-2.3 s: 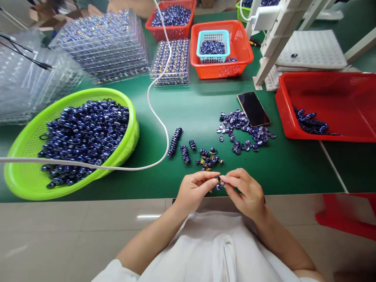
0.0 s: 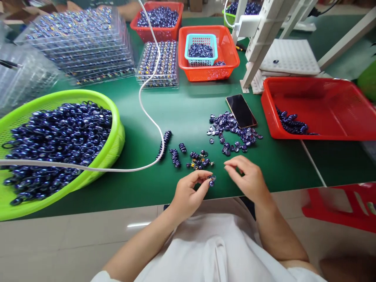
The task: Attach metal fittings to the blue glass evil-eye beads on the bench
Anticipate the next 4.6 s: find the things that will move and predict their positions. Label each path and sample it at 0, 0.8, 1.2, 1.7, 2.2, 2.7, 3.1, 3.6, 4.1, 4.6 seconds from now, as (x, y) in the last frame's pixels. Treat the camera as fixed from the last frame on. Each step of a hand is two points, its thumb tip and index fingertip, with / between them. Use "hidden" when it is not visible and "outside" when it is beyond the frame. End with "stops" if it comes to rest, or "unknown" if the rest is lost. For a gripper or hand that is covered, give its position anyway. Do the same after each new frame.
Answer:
blue ring-shaped bead with metal fitting: (211, 181) (203, 180) (206, 183) (207, 183) (211, 183) (211, 190) (211, 182) (211, 186) (213, 190) (211, 192)
small glossy blue cap: hidden (217, 180) (209, 180) (208, 179) (211, 179) (211, 185) (211, 179) (215, 181) (216, 185) (214, 188)
left hand: (209, 181)/(212, 176) (205, 177)/(205, 172) (207, 180)/(207, 175) (205, 181)/(211, 175) (206, 186)/(214, 177) (206, 188)/(214, 185) (205, 185)/(209, 172) (210, 181)/(209, 184) (212, 186)/(210, 188) (211, 187)/(209, 189)
right hand: (228, 167)/(224, 166) (220, 181)/(214, 177) (211, 186)/(208, 181) (212, 183)/(211, 180) (214, 181)/(212, 178) (211, 186)/(208, 181) (213, 180)/(210, 178) (214, 182)/(212, 176) (215, 187)/(213, 186) (211, 190)/(210, 186)

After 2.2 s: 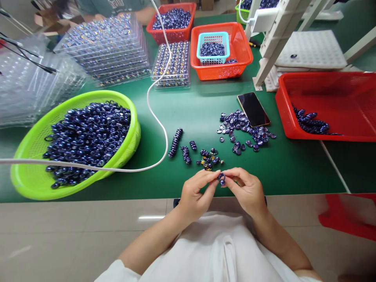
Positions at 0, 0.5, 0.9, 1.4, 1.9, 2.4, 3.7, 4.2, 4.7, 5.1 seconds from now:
blue ring-shaped bead with metal fitting: (222, 180) (221, 187) (221, 179) (221, 184) (223, 188) (221, 189) (207, 187) hidden hidden hidden
small glossy blue cap: (222, 177) (221, 182) (221, 176) (226, 179) (227, 183) (224, 185) (208, 186) hidden hidden hidden
left hand: (217, 183)/(225, 174) (217, 185)/(225, 183) (216, 182)/(220, 169) (221, 179)/(219, 181) (223, 184)/(220, 185) (222, 184)/(220, 186) (217, 198)/(215, 176) (112, 136)/(84, 122) (209, 171)/(213, 162) (215, 171)/(220, 164)
right hand: (224, 179)/(222, 176) (221, 183)/(218, 179) (224, 178)/(220, 176) (225, 180)/(223, 173) (225, 185)/(223, 184) (221, 188)/(220, 183) (213, 190)/(203, 183) (246, 159)/(242, 154) (220, 164)/(216, 158) (224, 170)/(222, 169)

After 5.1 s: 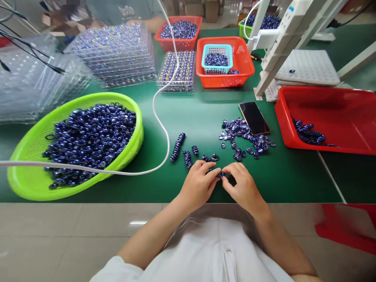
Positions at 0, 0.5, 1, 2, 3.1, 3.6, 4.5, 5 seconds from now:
blue ring-shaped bead with metal fitting: (222, 175) (226, 180) (223, 188) stops
small glossy blue shell: hidden hidden hidden hidden (189, 166) (199, 172) (218, 182) (222, 187)
left hand: (216, 177)/(221, 170) (223, 182)/(225, 176) (224, 190)/(226, 188) (190, 167)/(191, 163) (187, 169)/(192, 167) (197, 176)/(198, 174) (219, 184)/(221, 177) (224, 192)/(229, 184)
right hand: (225, 176)/(223, 175) (230, 184)/(229, 182) (227, 192)/(222, 185) (230, 190)/(229, 192) (230, 190)/(228, 193) (229, 188)/(227, 190) (228, 190)/(226, 191) (226, 187)/(227, 190)

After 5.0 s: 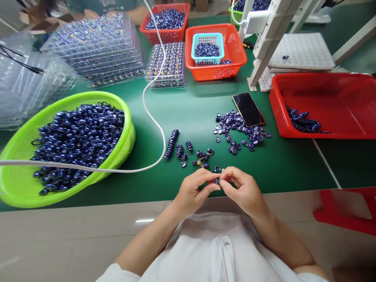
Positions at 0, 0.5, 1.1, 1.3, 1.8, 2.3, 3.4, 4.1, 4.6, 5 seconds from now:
left hand: (219, 186)/(223, 178) (218, 188)/(220, 181) (216, 185)/(220, 180) (215, 184)/(221, 179) (215, 178)/(216, 174) (213, 179)/(213, 178) (218, 181)/(221, 179) (217, 177)/(218, 175) (218, 177)/(217, 172) (218, 179)/(217, 177)
right hand: (221, 181)/(222, 184) (220, 181)/(222, 185) (219, 180)/(221, 184) (218, 180)/(222, 183) (217, 179)/(217, 178) (220, 184)/(220, 181) (220, 179)/(221, 182) (219, 187)/(214, 182) (224, 188)/(218, 182) (225, 186)/(220, 185)

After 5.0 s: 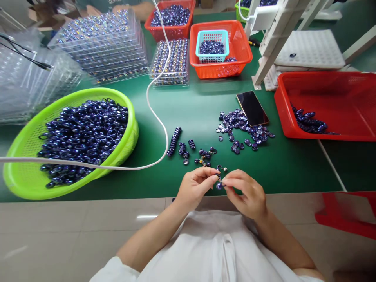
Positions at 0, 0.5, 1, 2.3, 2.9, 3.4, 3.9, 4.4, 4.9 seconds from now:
small glossy blue shell: (219, 186) (219, 184) (220, 185) (219, 183) (219, 182) (220, 182) (220, 186) (216, 177) (218, 179)
small glossy blue cap: hidden hidden hidden (252, 145) (249, 163) (246, 172) (227, 171) (220, 175) (220, 173)
right hand: (227, 185)/(223, 184) (227, 184)/(223, 182) (228, 184)/(222, 182) (256, 149)/(250, 146) (251, 163)/(251, 165) (247, 168)/(247, 171) (231, 174)/(228, 172) (224, 179)/(223, 176) (223, 177)/(223, 173)

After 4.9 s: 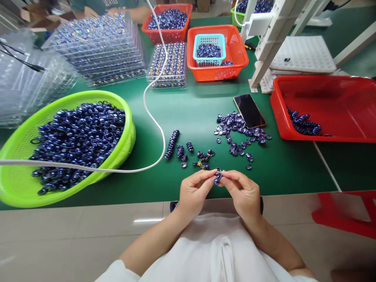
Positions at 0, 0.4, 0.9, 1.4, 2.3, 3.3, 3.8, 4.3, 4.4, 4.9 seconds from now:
blue ring-shaped bead with metal fitting: (217, 179) (222, 180) (218, 185) (218, 180) (219, 187) (196, 187) hidden hidden hidden hidden
blue ring-shaped bead with metal fitting: (219, 170) (219, 170) (219, 170) (219, 170) (219, 170) (219, 170) (219, 170) (217, 172) (219, 172) (227, 179)
small glossy blue shell: (217, 182) (223, 182) (218, 188) (218, 180) (220, 186) (197, 187) hidden hidden hidden hidden
small glossy blue cap: (219, 176) (220, 176) (219, 181) (218, 177) (221, 186) (198, 187) hidden hidden hidden hidden
left hand: (218, 178)/(219, 172) (217, 183)/(221, 176) (214, 184)/(220, 181) (219, 185)/(218, 176) (227, 198)/(228, 176) (208, 198)/(204, 173) (113, 143)/(92, 131) (204, 175)/(210, 168) (204, 176)/(210, 169) (217, 182)/(221, 170)
right hand: (222, 180)/(221, 175) (223, 179)/(222, 173) (219, 182)/(215, 178) (224, 180)/(220, 176) (221, 189)/(217, 187) (205, 192)/(195, 179) (234, 166)/(229, 160) (216, 173)/(217, 172) (218, 171)/(218, 172) (230, 178)/(226, 177)

